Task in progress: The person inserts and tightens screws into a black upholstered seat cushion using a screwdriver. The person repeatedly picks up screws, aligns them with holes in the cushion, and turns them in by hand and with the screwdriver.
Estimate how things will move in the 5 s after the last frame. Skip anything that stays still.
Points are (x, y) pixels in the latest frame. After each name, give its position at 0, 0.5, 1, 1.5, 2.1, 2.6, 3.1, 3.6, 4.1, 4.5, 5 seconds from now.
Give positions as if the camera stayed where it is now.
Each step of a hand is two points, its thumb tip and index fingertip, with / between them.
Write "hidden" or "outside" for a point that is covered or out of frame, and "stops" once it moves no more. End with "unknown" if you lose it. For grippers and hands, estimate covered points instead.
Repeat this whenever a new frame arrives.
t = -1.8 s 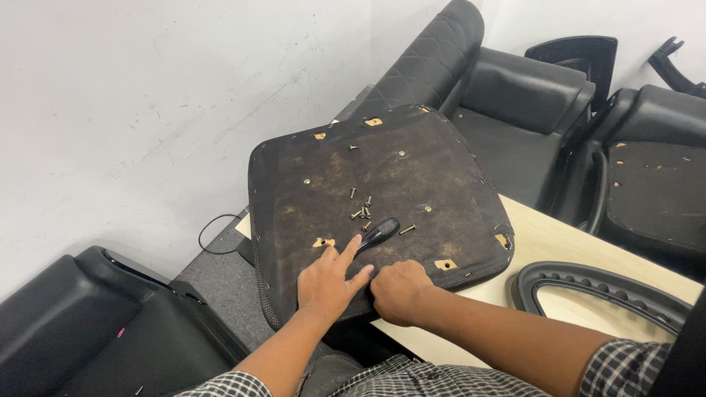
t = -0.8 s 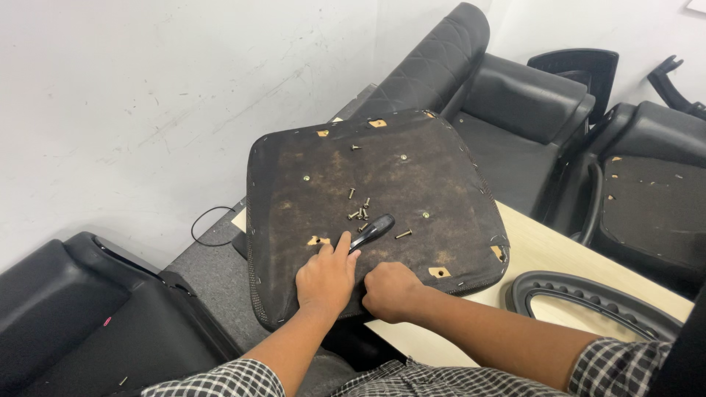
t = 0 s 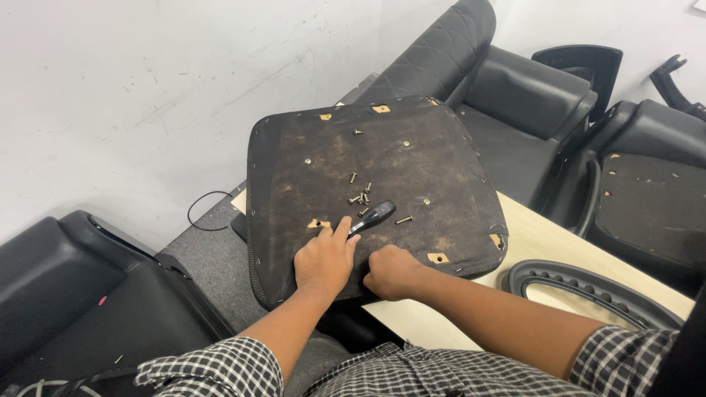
black-handled screwdriver: (361, 224) (361, 224) (361, 224) (361, 224) (361, 224) (361, 224) (361, 224) (361, 224) (351, 221) (341, 172) (329, 181)
left hand: (357, 239)/(345, 218) (358, 238)/(346, 221) (357, 238)/(345, 219) (357, 239)/(346, 220) (358, 239)/(346, 221) (359, 240)/(347, 221) (358, 240)/(346, 220) (368, 249)/(348, 217) (350, 234)/(341, 216) (336, 181)/(332, 171) (319, 218)/(314, 186)
right hand: (372, 277)/(386, 282) (383, 289)/(391, 288) (379, 285)/(389, 288) (375, 281)/(390, 288) (373, 294)/(390, 281) (375, 286)/(383, 289) (376, 290)/(388, 293) (363, 283)/(382, 290) stops

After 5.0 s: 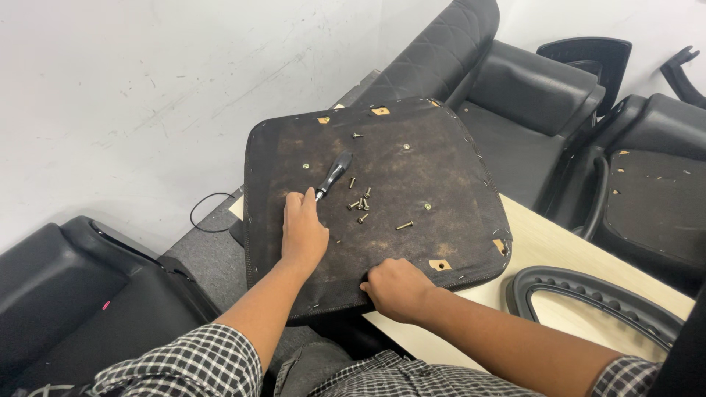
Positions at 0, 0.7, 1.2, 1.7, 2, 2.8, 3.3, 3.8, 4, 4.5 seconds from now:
long metal screw: (404, 225) (404, 225) (404, 225) (404, 225) (404, 225) (402, 234) (402, 239) (380, 281) (379, 281) (373, 284)
short metal screw: hidden hidden hidden hidden hidden (374, 254) (350, 245) (352, 253) stops
left hand: (316, 223)/(310, 189) (317, 236)/(290, 206) (380, 320)/(361, 255) (391, 313)/(365, 243) (389, 313)/(365, 242) (370, 261)/(368, 259) (351, 247)/(343, 229) (349, 264)/(344, 260) stops
right hand: (363, 288)/(385, 295) (363, 288)/(383, 292) (374, 280)/(388, 285) (334, 162)/(354, 173) (356, 180)/(375, 197) (378, 248)/(386, 252) (409, 240)/(405, 237) (384, 282)/(382, 274) (379, 285)/(381, 276) (379, 289)/(379, 283)

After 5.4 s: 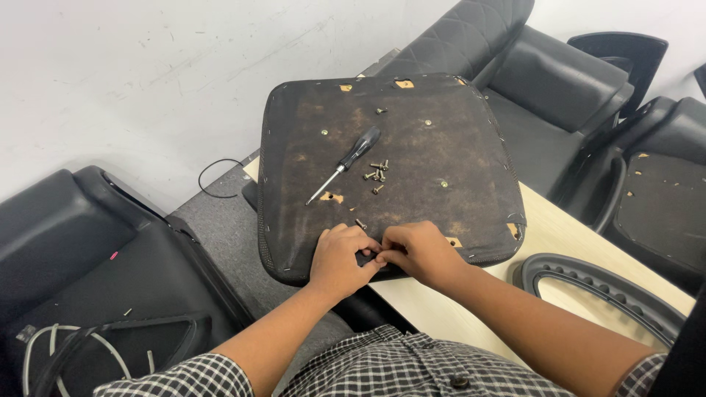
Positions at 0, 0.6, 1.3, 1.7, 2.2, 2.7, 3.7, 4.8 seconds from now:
left hand: (384, 261)/(378, 255) (387, 257)/(382, 251) (388, 257)/(377, 256) (385, 256)/(380, 254) (388, 266)/(380, 256) (388, 265)/(381, 255) (388, 282)/(380, 258) (386, 276)/(370, 256)
right hand: (378, 259)/(390, 252) (387, 257)/(388, 251) (389, 257)/(392, 249) (380, 258)/(394, 254) (383, 256)/(394, 252) (383, 256)/(402, 263) (383, 257)/(390, 249) (387, 256)/(397, 262)

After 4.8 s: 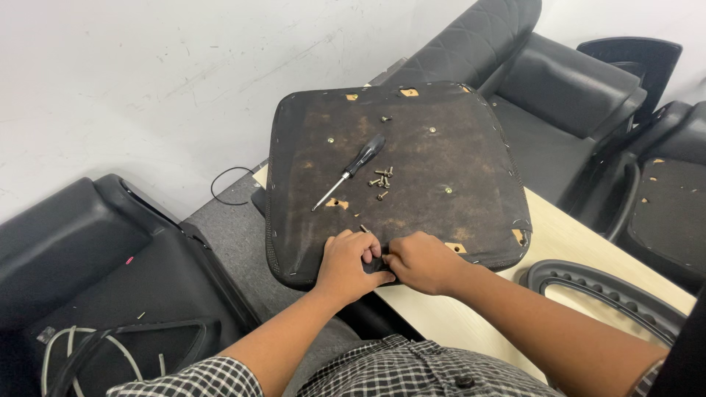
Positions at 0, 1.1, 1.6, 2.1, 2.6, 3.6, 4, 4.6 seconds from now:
left hand: (390, 279)/(375, 260) (394, 278)/(382, 230) (393, 280)/(389, 238) (395, 273)/(389, 243) (395, 277)/(380, 264) (391, 283)/(386, 245) (388, 287)/(382, 241) (393, 284)/(384, 238)
right hand: (392, 259)/(401, 266) (391, 274)/(404, 271) (393, 276)/(404, 275) (388, 277)/(402, 275) (387, 265)/(396, 266) (390, 270)/(401, 260) (392, 266)/(391, 255) (394, 263)/(394, 258)

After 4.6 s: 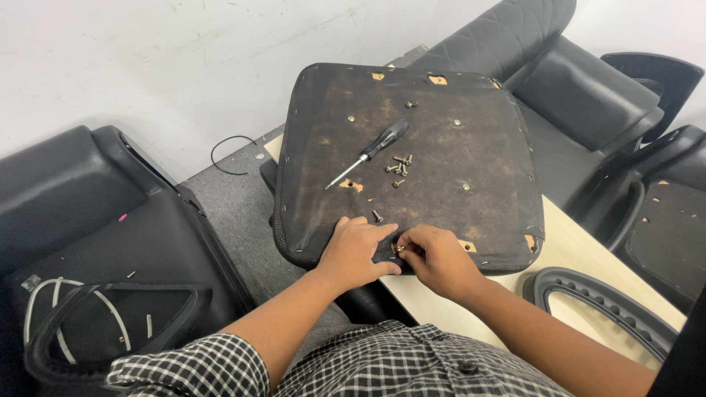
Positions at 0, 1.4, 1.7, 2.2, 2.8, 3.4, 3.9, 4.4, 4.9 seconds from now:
left hand: (400, 275)/(395, 228) (398, 276)/(397, 234) (397, 273)/(398, 233) (396, 274)/(398, 234) (394, 272)/(394, 227) (389, 278)/(387, 235) (336, 276)/(346, 235) (332, 275)/(341, 237) (338, 284)/(352, 240)
right hand: (404, 254)/(404, 248) (401, 262)/(399, 252) (404, 264)/(404, 265) (406, 268)/(405, 260) (386, 263)/(393, 251) (370, 252)/(397, 265) (369, 242)/(403, 257) (364, 241)/(397, 259) (372, 236)/(396, 260)

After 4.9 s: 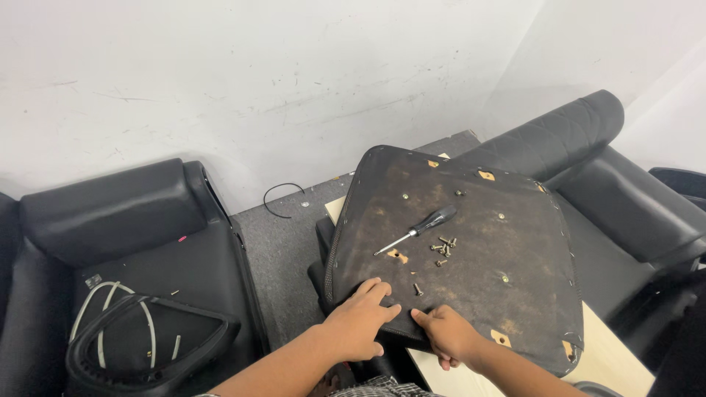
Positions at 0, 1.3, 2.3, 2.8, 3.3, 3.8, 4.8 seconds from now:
left hand: (376, 352)/(397, 310) (383, 370)/(406, 330) (388, 361)/(417, 324) (387, 367)/(412, 327) (396, 382)/(407, 326) (404, 373)/(416, 322) (404, 376)/(418, 320)
right hand: (415, 308)/(437, 341) (411, 314)/(437, 341) (425, 306)/(433, 324) (426, 328)/(429, 345) (434, 341)/(433, 336) (442, 348)/(445, 347) (441, 338)/(448, 342)

